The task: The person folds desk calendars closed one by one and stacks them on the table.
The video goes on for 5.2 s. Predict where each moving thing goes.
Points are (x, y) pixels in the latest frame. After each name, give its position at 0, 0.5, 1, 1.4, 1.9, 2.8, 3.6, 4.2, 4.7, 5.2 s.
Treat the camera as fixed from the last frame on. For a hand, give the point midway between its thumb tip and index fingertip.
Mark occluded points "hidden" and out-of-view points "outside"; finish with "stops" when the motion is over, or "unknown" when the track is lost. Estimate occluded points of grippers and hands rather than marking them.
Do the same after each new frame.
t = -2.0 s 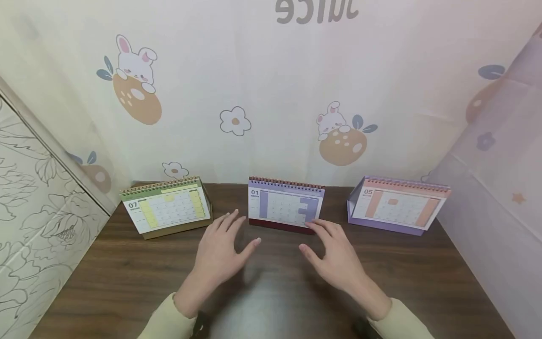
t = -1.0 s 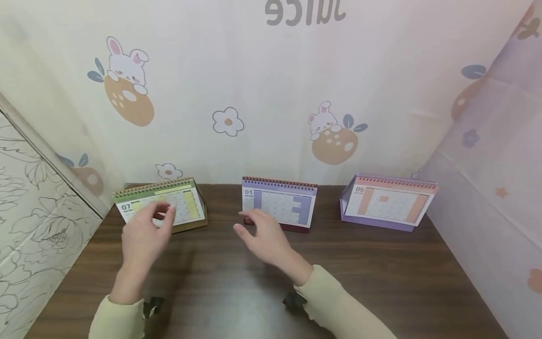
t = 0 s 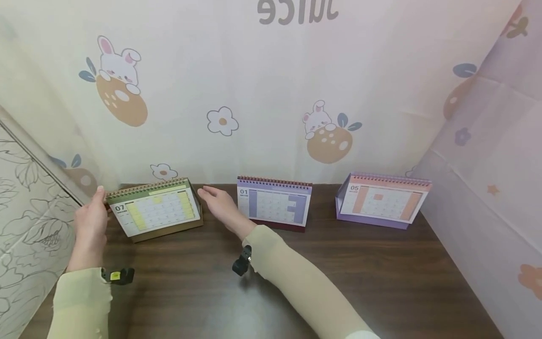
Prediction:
left hand: (112, 195) (113, 196) (117, 196) (117, 195) (116, 194) (111, 188) (107, 192) (108, 197) (108, 200) (102, 203)
right hand: (207, 188) (197, 187) (195, 188) (196, 187) (194, 183) (193, 177) (192, 182) (193, 185) (195, 184) (199, 192)

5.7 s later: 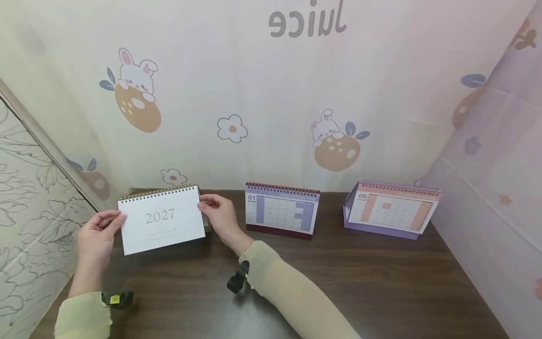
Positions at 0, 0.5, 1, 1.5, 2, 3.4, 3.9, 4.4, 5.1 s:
white desk calendar with tan base: (163, 219) (165, 216) (165, 215) (165, 216) (166, 217) (195, 240) (221, 248) (254, 253) (269, 257)
left hand: (128, 213) (129, 211) (128, 211) (128, 209) (129, 211) (157, 231) (187, 237) (219, 245) (235, 249)
right hand: (204, 202) (207, 202) (205, 198) (205, 197) (206, 199) (236, 223) (268, 237) (304, 241) (320, 248)

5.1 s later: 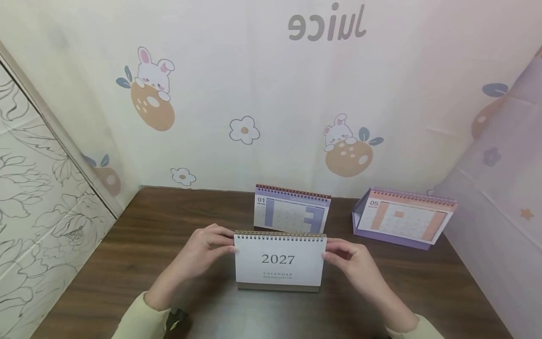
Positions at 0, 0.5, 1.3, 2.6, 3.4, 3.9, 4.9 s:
white desk calendar with tan base: (279, 261) (279, 262) (279, 263) (285, 259) (280, 271) (280, 276) (282, 286)
left hand: (245, 251) (244, 254) (246, 267) (247, 268) (247, 265) (250, 267) (253, 275)
right hand: (330, 254) (330, 259) (327, 278) (335, 279) (327, 280) (325, 278) (328, 284)

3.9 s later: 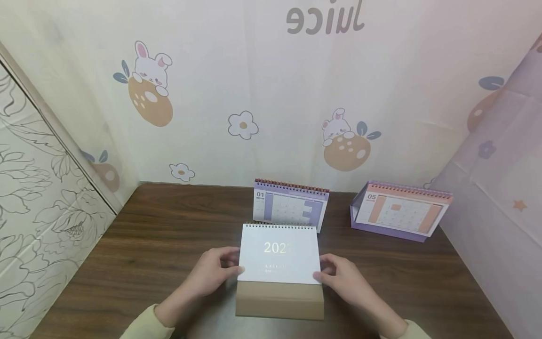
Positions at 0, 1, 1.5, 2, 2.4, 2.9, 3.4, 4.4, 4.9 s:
white desk calendar with tan base: (279, 269) (281, 279) stops
left hand: (250, 261) (253, 269) (260, 277) (271, 302) (274, 312) (276, 314) (276, 312) (249, 277) (249, 279)
right hand: (324, 270) (326, 277) (325, 279) (312, 303) (306, 316) (307, 317) (306, 316) (331, 288) (328, 288)

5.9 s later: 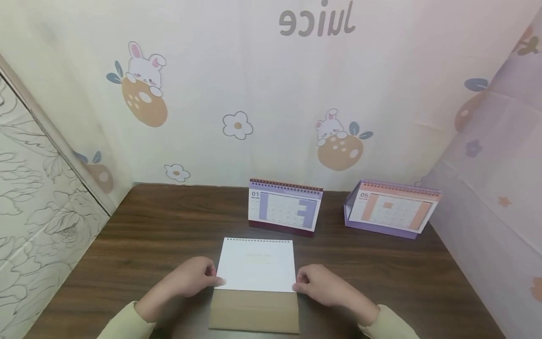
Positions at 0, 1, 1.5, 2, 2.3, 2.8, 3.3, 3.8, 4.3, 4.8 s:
white desk calendar with tan base: (256, 282) (211, 284) (193, 285) (183, 282) (157, 275) stops
left hand: (224, 284) (174, 279) (154, 276) (151, 272) (161, 249) (219, 231) (245, 203) (255, 187) (259, 187) (260, 191)
right hand: (304, 291) (249, 285) (226, 281) (222, 278) (230, 270) (264, 254) (316, 231) (338, 206) (333, 201) (332, 204)

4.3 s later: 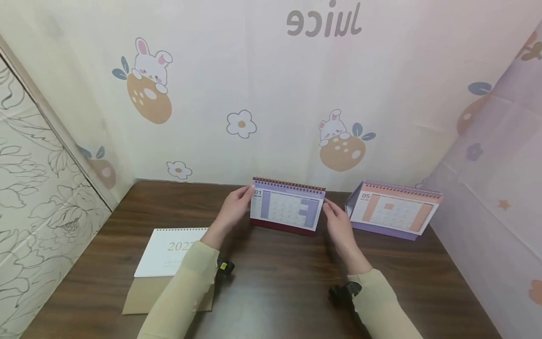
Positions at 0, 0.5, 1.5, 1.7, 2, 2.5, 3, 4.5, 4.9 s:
right hand: (334, 201) (333, 204) (335, 194) (336, 188) (338, 184) (338, 183) (337, 187) (336, 203) (332, 206)

